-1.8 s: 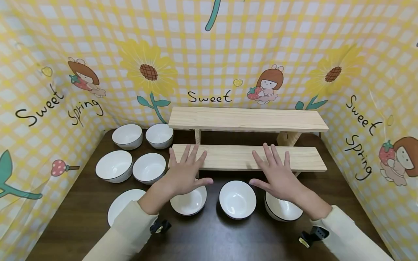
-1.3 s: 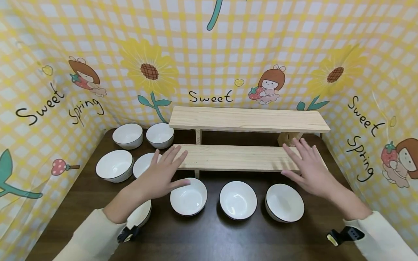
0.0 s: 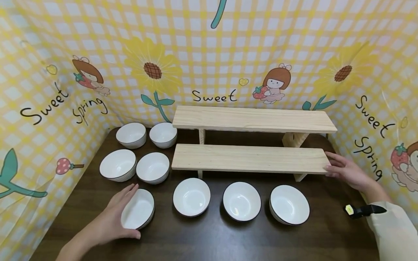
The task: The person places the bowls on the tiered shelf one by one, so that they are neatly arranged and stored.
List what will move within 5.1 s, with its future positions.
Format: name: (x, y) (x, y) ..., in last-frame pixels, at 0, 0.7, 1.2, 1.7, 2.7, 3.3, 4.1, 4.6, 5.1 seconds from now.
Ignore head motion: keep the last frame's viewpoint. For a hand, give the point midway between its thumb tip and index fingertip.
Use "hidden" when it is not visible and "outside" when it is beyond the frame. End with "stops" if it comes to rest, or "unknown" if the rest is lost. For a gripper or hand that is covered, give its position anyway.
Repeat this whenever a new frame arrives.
white bowl with dark rim: (135, 210) (135, 210) (136, 209) (137, 200) (168, 164) (199, 148) (231, 140) (250, 135) (268, 133)
left hand: (136, 207) (133, 206) (133, 205) (133, 197) (163, 162) (192, 145) (223, 137) (241, 132) (259, 131)

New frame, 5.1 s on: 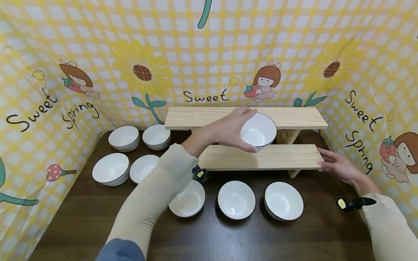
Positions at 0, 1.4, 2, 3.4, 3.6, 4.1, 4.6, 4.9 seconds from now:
white bowl with dark rim: (258, 131) (278, 116) (282, 115) (295, 112) stops
left hand: (250, 129) (272, 109) (273, 109) (283, 109) (285, 108) (285, 107) stops

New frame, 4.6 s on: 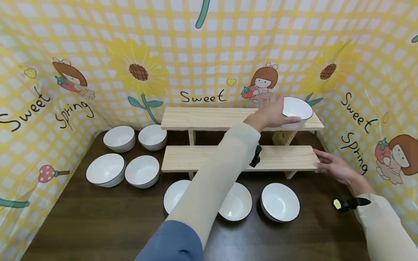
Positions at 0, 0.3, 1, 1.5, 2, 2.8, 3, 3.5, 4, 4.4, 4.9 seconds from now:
left hand: (283, 106) (284, 107) (278, 120) (262, 131) (245, 137) (218, 148) (210, 150) (192, 161) (177, 176) (172, 188) (175, 198)

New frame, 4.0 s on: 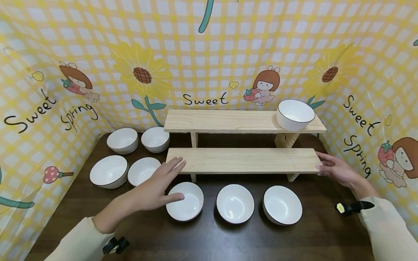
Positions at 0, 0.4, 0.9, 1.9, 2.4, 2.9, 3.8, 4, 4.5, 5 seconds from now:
white bowl with dark rim: (185, 202) (185, 202) (185, 202) (186, 201) (186, 201) (186, 202) (185, 201) (185, 197) (186, 190) (191, 173)
left hand: (179, 177) (174, 189) (178, 200) (183, 200) (184, 199) (183, 199) (181, 198) (181, 195) (182, 187) (187, 171)

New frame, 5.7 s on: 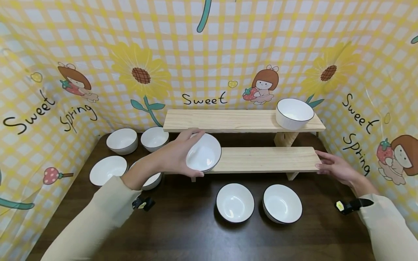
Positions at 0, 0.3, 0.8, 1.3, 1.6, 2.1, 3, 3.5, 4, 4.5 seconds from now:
white bowl with dark rim: (203, 153) (208, 146) (220, 133) (232, 122) (237, 118) (246, 115) (258, 113) stops
left hand: (198, 151) (203, 144) (215, 130) (225, 119) (232, 116) (242, 113) (253, 110) (254, 106) stops

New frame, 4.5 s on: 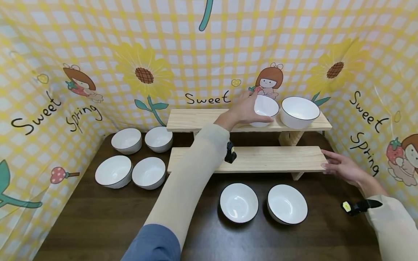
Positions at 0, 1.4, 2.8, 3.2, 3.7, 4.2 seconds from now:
left hand: (258, 103) (261, 107) (246, 143) (240, 156) (231, 173) (229, 188)

